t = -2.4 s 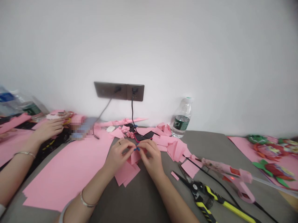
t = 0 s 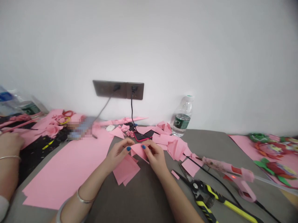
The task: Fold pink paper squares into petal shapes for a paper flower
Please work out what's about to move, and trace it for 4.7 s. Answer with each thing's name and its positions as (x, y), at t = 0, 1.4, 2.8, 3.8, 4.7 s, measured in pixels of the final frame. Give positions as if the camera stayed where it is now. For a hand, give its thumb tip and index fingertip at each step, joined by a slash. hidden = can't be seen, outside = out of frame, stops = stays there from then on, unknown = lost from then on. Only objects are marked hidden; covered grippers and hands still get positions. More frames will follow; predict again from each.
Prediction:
pink paper square: (139, 151) (143, 165) (140, 166) (139, 158) (139, 148)
left hand: (133, 146)/(135, 148) (125, 141)/(133, 150) (135, 152)/(131, 158) (134, 148)/(128, 153) (129, 140)/(123, 147)
right hand: (143, 145)/(141, 148) (138, 155)/(140, 158) (138, 154)/(139, 159) (140, 148)/(138, 145) (142, 140)/(140, 144)

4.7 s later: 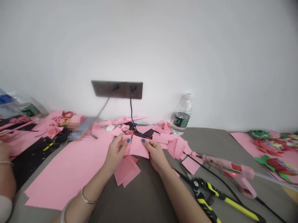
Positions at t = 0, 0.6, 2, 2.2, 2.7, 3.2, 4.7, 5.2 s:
pink paper square: (139, 147) (133, 162) (131, 172) stops
pink paper square: (117, 131) (117, 131) (118, 134) (115, 131) (136, 145) (135, 142) (138, 149) (140, 144)
small pink paper offcut: (126, 144) (112, 133) (99, 132) stops
left hand: (129, 140)/(123, 146) (112, 130)/(114, 134) (115, 135)/(119, 134) (113, 132)/(113, 140) (132, 146)/(140, 144) (133, 143)/(130, 138) (128, 143)/(132, 147) (128, 141)/(132, 134)
right hand: (142, 139)/(140, 143) (134, 151)/(134, 149) (154, 135)/(143, 137) (151, 136)/(142, 138) (136, 145)/(140, 143) (140, 143)/(140, 144) (143, 138)/(138, 143) (143, 141)/(141, 141)

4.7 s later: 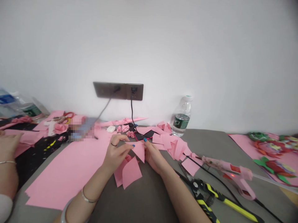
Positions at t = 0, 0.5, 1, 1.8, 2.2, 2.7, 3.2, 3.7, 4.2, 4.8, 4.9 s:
pink paper square: (139, 150) (140, 145) (141, 150) (138, 149) (138, 151) (138, 151) (139, 148) (138, 151) (147, 140) (137, 150) (137, 151)
left hand: (128, 144)/(133, 148) (129, 142)/(133, 135) (129, 146)/(136, 145) (133, 146)/(135, 148) (134, 148)/(133, 153) (132, 148)/(134, 152) (131, 146)/(135, 149) (132, 146)/(136, 149) (118, 138)/(118, 142) (133, 147)/(136, 150) (133, 147)/(136, 150)
right hand: (143, 139)/(139, 144) (143, 141)/(141, 142) (143, 144)/(141, 143) (142, 143)/(142, 146) (140, 144)/(140, 149) (140, 145)/(139, 144) (147, 145)/(145, 146) (141, 146)/(139, 150) (155, 138)/(153, 140) (140, 147)/(137, 148) (140, 147)/(137, 149)

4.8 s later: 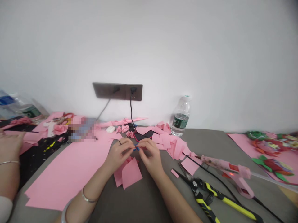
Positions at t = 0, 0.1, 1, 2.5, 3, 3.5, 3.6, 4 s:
pink paper square: (137, 151) (137, 151) (137, 142) (135, 140) (139, 141) (137, 140) stops
left hand: (133, 147)/(135, 150) (133, 147)/(136, 150) (126, 142)/(131, 142) (127, 140)/(131, 134) (134, 147)/(137, 143) (132, 144)/(135, 141) stops
right hand: (140, 147)/(137, 148) (140, 147)/(137, 149) (147, 140)/(143, 139) (143, 143)/(143, 135) (146, 140)/(148, 135) (144, 142)/(146, 138) (143, 143)/(145, 138) (143, 144)/(142, 144)

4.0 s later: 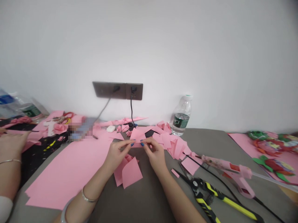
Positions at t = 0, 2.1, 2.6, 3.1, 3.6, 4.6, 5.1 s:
pink paper square: (138, 138) (143, 137) (146, 142) (143, 146) (139, 151) (138, 162) (138, 160)
left hand: (130, 143)/(136, 141) (139, 153)/(149, 152) (143, 141)/(143, 143) (126, 128)/(126, 136) (134, 137)/(135, 135) (138, 150)/(136, 156) (140, 149)/(138, 154)
right hand: (143, 143)/(142, 143) (150, 136)/(149, 140) (150, 138)/(151, 142) (147, 141)/(149, 146) (142, 144)/(141, 146) (140, 146)/(142, 151) (142, 144)/(143, 149)

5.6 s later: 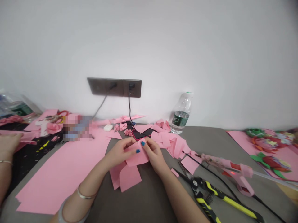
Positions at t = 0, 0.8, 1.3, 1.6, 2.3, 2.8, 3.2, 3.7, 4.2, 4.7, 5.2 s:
pink paper square: (136, 155) (137, 155) (134, 149) (133, 151) (119, 164) (124, 176) stops
pink paper square: hidden hidden hidden hidden hidden hidden (118, 135) (116, 133) (131, 143) (133, 145) (136, 146)
small pink paper offcut: hidden hidden hidden (145, 136) (164, 134) stops
left hand: (138, 149)/(135, 151) (138, 151)/(130, 155) (137, 147)/(129, 150) (136, 147)/(132, 146) (126, 162)/(127, 165) (124, 138)/(130, 138) (113, 139)/(119, 130) (115, 137)/(118, 135) (132, 138)/(130, 141) (135, 145)/(134, 146) (133, 139)/(132, 136)
right hand: (142, 141)/(144, 149) (144, 140)/(147, 148) (145, 139)/(145, 142) (150, 137)/(150, 139) (153, 135)/(144, 138) (155, 134)/(151, 136) (156, 134)/(153, 136) (156, 134)/(153, 136) (138, 144)/(138, 148) (134, 150)/(138, 145) (139, 146)/(141, 142)

